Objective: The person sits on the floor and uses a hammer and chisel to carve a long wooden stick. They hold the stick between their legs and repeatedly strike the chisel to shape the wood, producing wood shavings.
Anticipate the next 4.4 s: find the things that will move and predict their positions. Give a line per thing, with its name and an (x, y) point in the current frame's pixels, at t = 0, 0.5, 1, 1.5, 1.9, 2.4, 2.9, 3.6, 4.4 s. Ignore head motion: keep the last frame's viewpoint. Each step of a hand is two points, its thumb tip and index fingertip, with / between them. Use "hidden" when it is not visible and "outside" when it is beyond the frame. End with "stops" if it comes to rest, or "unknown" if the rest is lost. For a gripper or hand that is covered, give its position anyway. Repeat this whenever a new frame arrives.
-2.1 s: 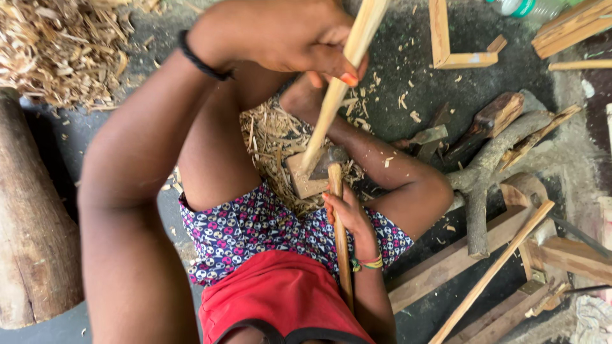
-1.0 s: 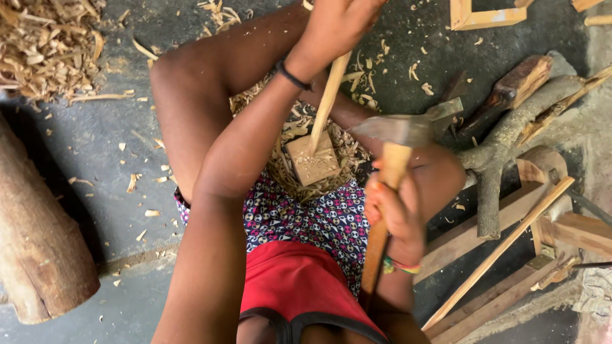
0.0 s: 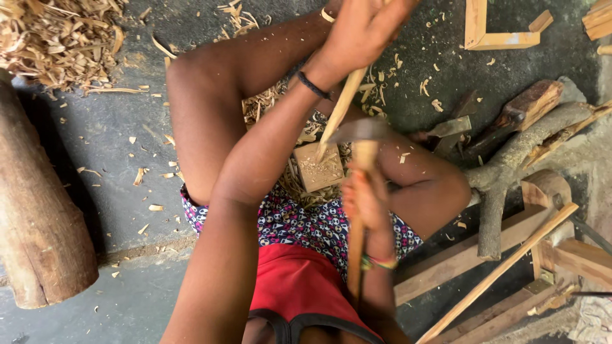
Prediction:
long pale wooden stick: (357, 76) (356, 74) (355, 70) (361, 71) (359, 70) (352, 60) stops
hammer-like adze with wooden handle: (361, 191) (422, 206) (391, 189) (347, 200) (418, 203) (410, 192) (371, 190) (373, 194) (406, 198)
left hand: outside/(400, 13) outside outside outside outside outside outside unknown
right hand: (363, 177)/(352, 167) (431, 208)/(403, 185) (393, 184)/(375, 169) (345, 174)/(338, 173) (419, 202)/(392, 182) (416, 189)/(393, 170) (371, 172)/(358, 167) (376, 177)/(364, 171) (408, 192)/(390, 175)

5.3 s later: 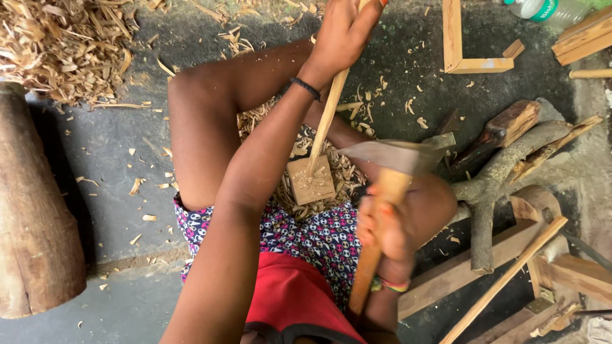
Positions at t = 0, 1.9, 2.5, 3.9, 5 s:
long pale wooden stick: (339, 80) hidden (347, 96) (348, 88) (368, 88)
hammer-like adze with wooden handle: (384, 210) (359, 199) (376, 198) (345, 212) (417, 214)
right hand: (381, 201)/(368, 190) (356, 188)/(346, 179) (368, 190)/(358, 184) (339, 187)/(337, 192) (411, 216)/(395, 199)

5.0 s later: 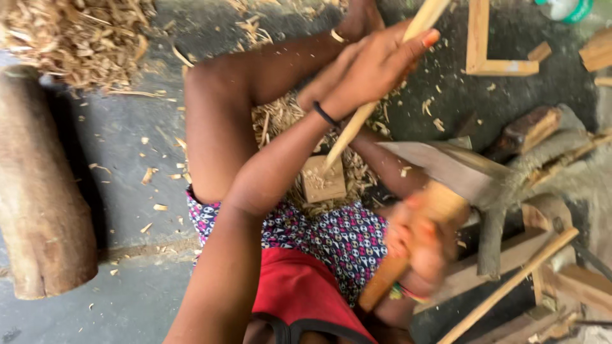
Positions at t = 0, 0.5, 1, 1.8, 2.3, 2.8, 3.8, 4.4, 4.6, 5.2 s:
long pale wooden stick: (381, 90) (388, 84) (384, 81) (367, 86) (373, 84) (367, 82) (366, 78) (371, 80) (375, 71) (365, 75)
hammer-like adze with wooden handle: (427, 220) (416, 205) (362, 200) (399, 200) (349, 209) (368, 204) (375, 197) (354, 202) (429, 201) (385, 199)
left hand: (429, 42)/(429, 51) (437, 53)/(431, 56) (423, 41)/(425, 32) (415, 31)/(409, 30) (416, 27)/(421, 12) (408, 25)/(407, 18) (407, 29)/(407, 23) (415, 35)/(416, 21) (412, 32)/(412, 21) (407, 23)/(406, 12)
right hand: (421, 222)/(404, 203) (416, 205)/(398, 192) (356, 182)/(350, 181) (398, 194)/(385, 187) (346, 186)/(341, 188) (364, 187)/(356, 186) (376, 183)/(364, 179) (349, 185)/(345, 192) (423, 201)/(406, 185) (387, 185)/(375, 177)

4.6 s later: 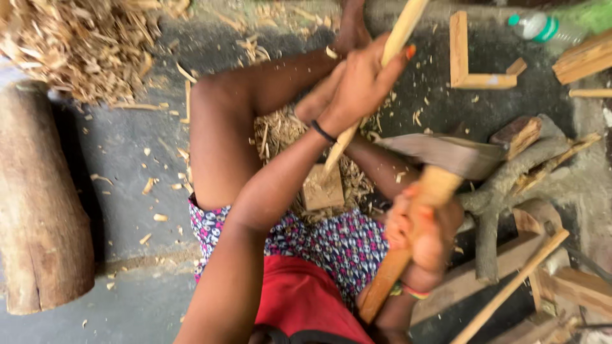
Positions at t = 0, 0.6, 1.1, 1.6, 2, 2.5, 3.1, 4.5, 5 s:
long pale wooden stick: (371, 88) (362, 91) (359, 94) (365, 99) (356, 96) (366, 96) (359, 102) (379, 110) (379, 106)
hammer-like adze with wooden handle: (424, 208) (382, 209) (338, 222) (375, 216) (381, 215) (338, 229) (339, 234) (349, 225) (431, 233)
left hand: (403, 53)/(403, 44) (399, 46)/(397, 36) (397, 47)/(392, 45) (406, 53)/(402, 45) (390, 40)/(393, 27) (398, 45)/(397, 31) (401, 54)/(397, 49) (424, 89)/(423, 98) (416, 87)/(409, 95)
right hand: (418, 208)/(402, 194) (383, 195)/(372, 188) (338, 196)/(332, 200) (372, 199)/(363, 201) (379, 196)/(368, 194) (335, 202)/(331, 207) (334, 209)/(330, 212) (346, 206)/(341, 209) (429, 229)/(407, 217)

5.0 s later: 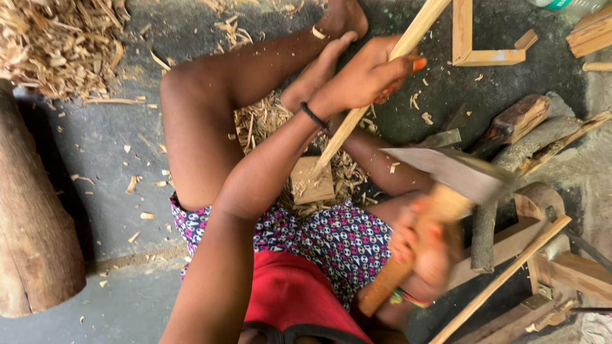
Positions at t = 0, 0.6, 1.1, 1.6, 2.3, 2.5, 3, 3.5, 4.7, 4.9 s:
long pale wooden stick: (377, 88) (381, 76) (368, 82) (376, 84) (359, 82) (354, 81) (358, 74) (364, 81) stops
hammer-like adze with wooden handle: (430, 225) (443, 223) (368, 198) (351, 214) (344, 217) (382, 204) (334, 217) (397, 214) (419, 212) (360, 204)
left hand: (418, 66)/(410, 75) (413, 62)/(417, 66) (403, 48)/(409, 57) (407, 51)/(406, 63) (387, 37)/(395, 45) (388, 33)/(391, 41) (389, 25)/(398, 33) (401, 42)/(402, 49) (397, 36)/(402, 41) (396, 29)/(401, 38)
right hand: (428, 222)/(406, 207) (441, 226)/(416, 204) (368, 182)/(357, 180) (352, 185)/(343, 188) (345, 184)/(338, 191) (382, 188)/(370, 184) (329, 188)/(327, 193) (388, 199)/(373, 194) (415, 210)/(399, 202) (357, 186)/(352, 194)

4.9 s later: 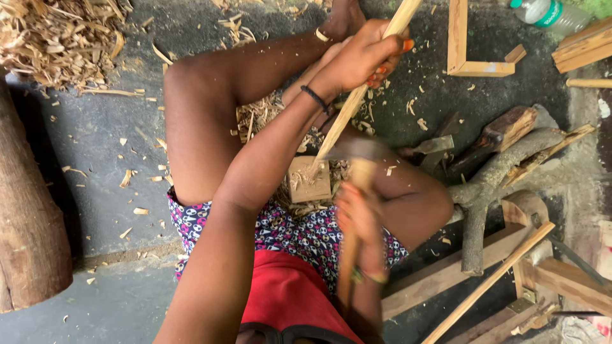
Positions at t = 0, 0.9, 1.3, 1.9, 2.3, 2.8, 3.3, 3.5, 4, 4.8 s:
long pale wooden stick: (361, 88) (346, 85) (350, 90) (346, 93) (345, 96) (383, 102) (364, 100) (363, 95) (393, 86) (397, 87)
hammer-like adze with wooden handle: (356, 208) (334, 213) (372, 218) (370, 227) (343, 224) (342, 221) (346, 225) (367, 213) (375, 208) (356, 214)
left hand: (395, 43)/(398, 52) (380, 30)/(388, 37) (385, 39)/(390, 44) (377, 49)/(384, 53) (389, 43)/(387, 50) (405, 73)/(407, 91) (406, 57)/(407, 67) (399, 60)/(402, 68) (410, 86)/(404, 96) (411, 85)/(401, 96)
right hand: (353, 190)/(348, 199) (328, 196)/(328, 203) (366, 206)/(360, 204) (362, 211)/(358, 210) (339, 199)/(335, 202) (337, 199)/(333, 196) (340, 198)/(335, 198) (365, 194)/(356, 188) (384, 188)/(368, 181) (359, 190)/(347, 187)

